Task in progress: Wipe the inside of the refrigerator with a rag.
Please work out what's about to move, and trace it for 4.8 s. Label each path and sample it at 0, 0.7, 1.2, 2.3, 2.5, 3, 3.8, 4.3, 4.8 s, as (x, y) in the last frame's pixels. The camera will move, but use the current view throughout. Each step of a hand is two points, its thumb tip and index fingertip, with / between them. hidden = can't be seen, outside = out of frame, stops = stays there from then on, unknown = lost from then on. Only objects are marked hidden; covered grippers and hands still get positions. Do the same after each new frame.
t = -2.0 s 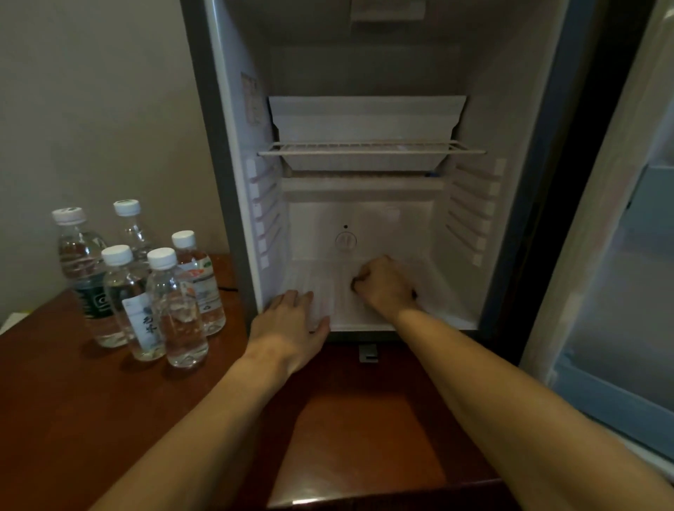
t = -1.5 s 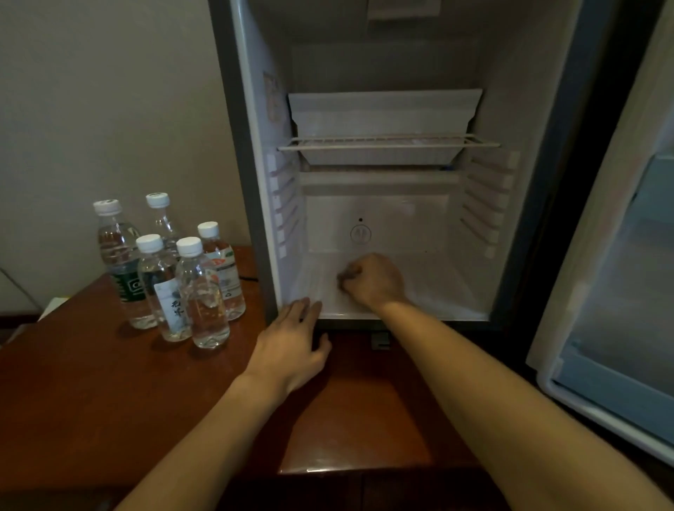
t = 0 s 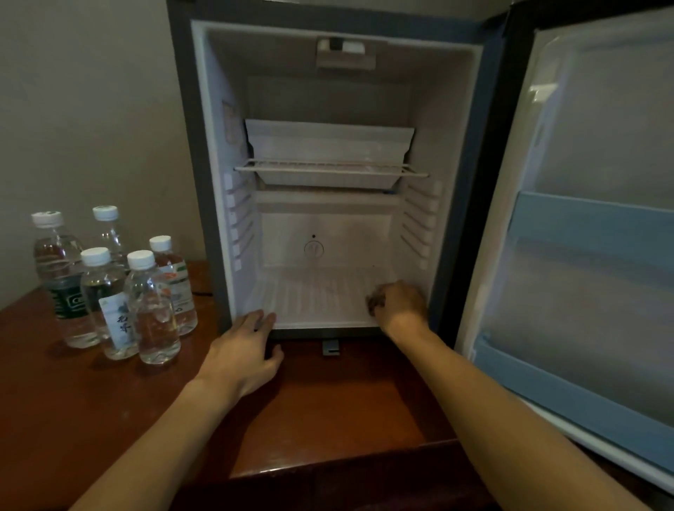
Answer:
small gray-brown rag: (377, 302) (360, 264) (373, 301) (368, 293) (370, 298) (359, 266) (366, 289) (357, 266) (361, 288)
left hand: (283, 342)/(273, 305) (311, 301)/(305, 284) (309, 305)/(304, 289) (308, 305)/(302, 288) (307, 306)/(303, 290) (306, 307)/(303, 292) (307, 306)/(302, 290) (306, 312)/(301, 301) (307, 304)/(303, 288)
right hand: (380, 301)/(377, 300) (361, 263)/(364, 264) (372, 297)/(370, 296) (368, 291)/(366, 297) (371, 296)/(370, 295) (358, 267)/(363, 267) (364, 285)/(365, 286) (358, 264)/(366, 265) (356, 279)/(364, 280)

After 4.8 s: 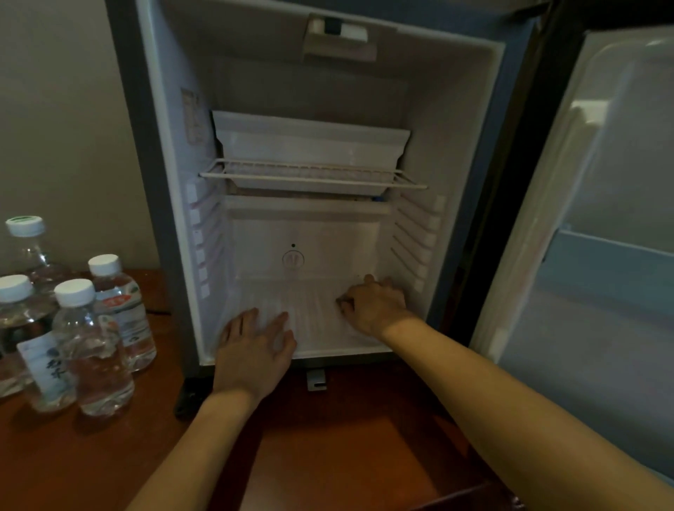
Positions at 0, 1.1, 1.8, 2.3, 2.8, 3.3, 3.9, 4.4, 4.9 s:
small gray-brown rag: (348, 306) (368, 356) (591, 458) (589, 420) (656, 427) (559, 405) (603, 416) outside (554, 412)
left hand: (289, 333)/(283, 309) (324, 357)/(314, 324) (541, 473)/(549, 426) (518, 454)/(551, 408) (518, 436)/(546, 398) (525, 443)/(544, 406) (526, 447)/(547, 405) (528, 449)/(545, 402) (522, 444)/(542, 407)
right hand: (342, 297)/(350, 296) (365, 374)/(365, 353) (596, 509)/(609, 450) (607, 475)/(612, 425) (658, 465)/(667, 442) (563, 444)/(566, 410) (607, 463)/(612, 433) outside (558, 454)/(561, 416)

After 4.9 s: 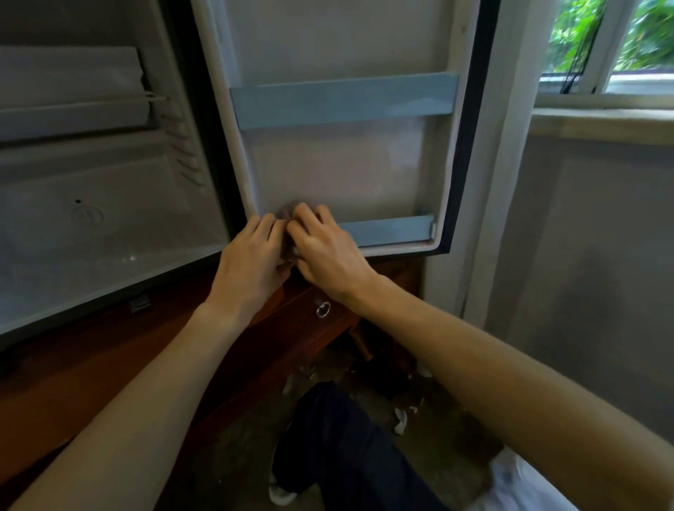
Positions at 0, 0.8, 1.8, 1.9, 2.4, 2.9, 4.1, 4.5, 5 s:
small gray-brown rag: (290, 232) (306, 228) (314, 227) (295, 231) (402, 217) (292, 225) (365, 216) (353, 220) (367, 221)
left hand: (285, 264)/(284, 232) (287, 266)/(286, 231) (287, 266)/(285, 231) (286, 264)/(284, 234) (288, 267)/(285, 232) (289, 262)/(286, 232) (294, 261)/(290, 228) (298, 259)/(294, 225) (290, 263)/(288, 230)
right hand: (300, 256)/(294, 232) (317, 253)/(314, 235) (323, 260)/(318, 236) (306, 261)/(299, 237) (407, 243)/(407, 224) (304, 252)/(296, 232) (373, 242)/(374, 224) (359, 246)/(360, 225) (374, 246)/(376, 229)

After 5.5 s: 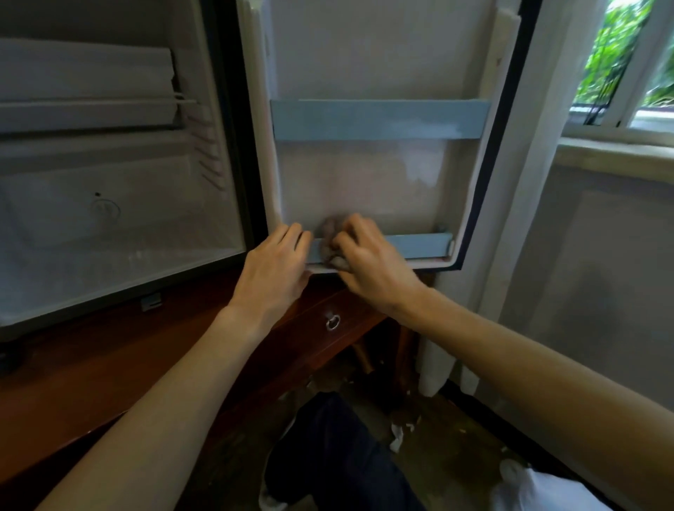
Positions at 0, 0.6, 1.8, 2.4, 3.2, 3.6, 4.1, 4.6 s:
small gray-brown rag: (334, 241) (422, 242) (358, 235) (309, 215) (361, 220) (339, 219) (371, 211) (353, 216)
right hand: (342, 267)/(341, 247) (427, 261)/(430, 247) (359, 254)/(362, 237) (321, 228)/(315, 214) (364, 237)/(364, 217) (346, 233)/(342, 219) (375, 232)/(372, 214) (361, 234)/(352, 214)

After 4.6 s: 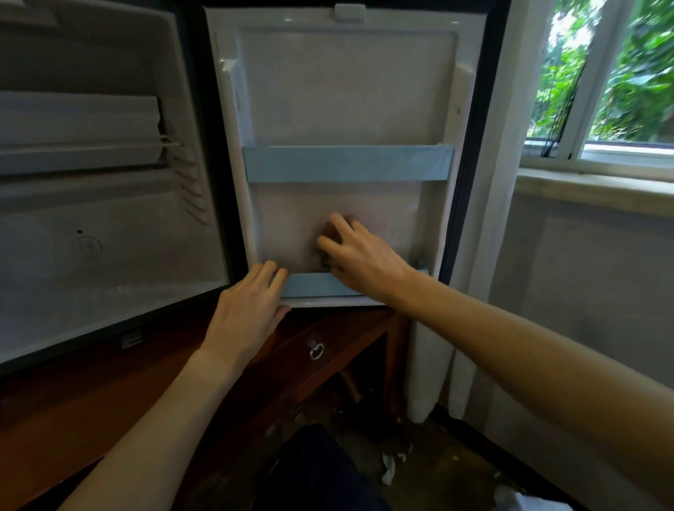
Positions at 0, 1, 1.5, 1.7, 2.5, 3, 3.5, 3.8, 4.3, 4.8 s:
small gray-brown rag: (331, 248) (363, 246) (311, 244) (296, 253) (291, 253) (397, 248) (297, 250) (400, 238) (275, 220) (390, 222)
right hand: (339, 265)/(330, 246) (363, 263)/(359, 248) (310, 260)/(312, 248) (301, 267)/(298, 251) (300, 270)/(296, 253) (396, 263)/(395, 250) (307, 264)/(302, 249) (399, 257)/(395, 238) (287, 240)/(281, 222) (390, 241)/(389, 223)

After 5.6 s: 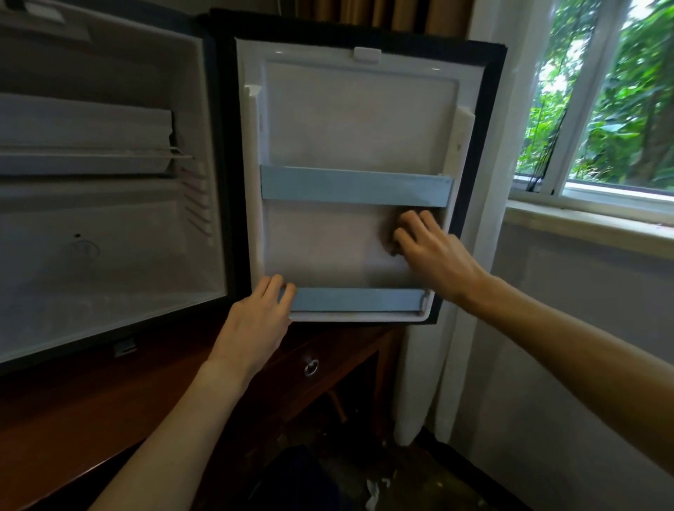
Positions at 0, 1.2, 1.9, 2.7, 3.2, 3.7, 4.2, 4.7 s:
small gray-brown rag: (400, 235) (377, 231) (395, 259) (338, 261) (352, 254) (341, 254) (350, 250) (353, 254)
right hand: (406, 257)/(398, 237) (377, 257)/(370, 240) (398, 278)/(387, 265) (340, 281)/(333, 271) (360, 282)/(349, 263) (344, 278)/(334, 267) (356, 281)/(345, 263) (360, 281)/(347, 267)

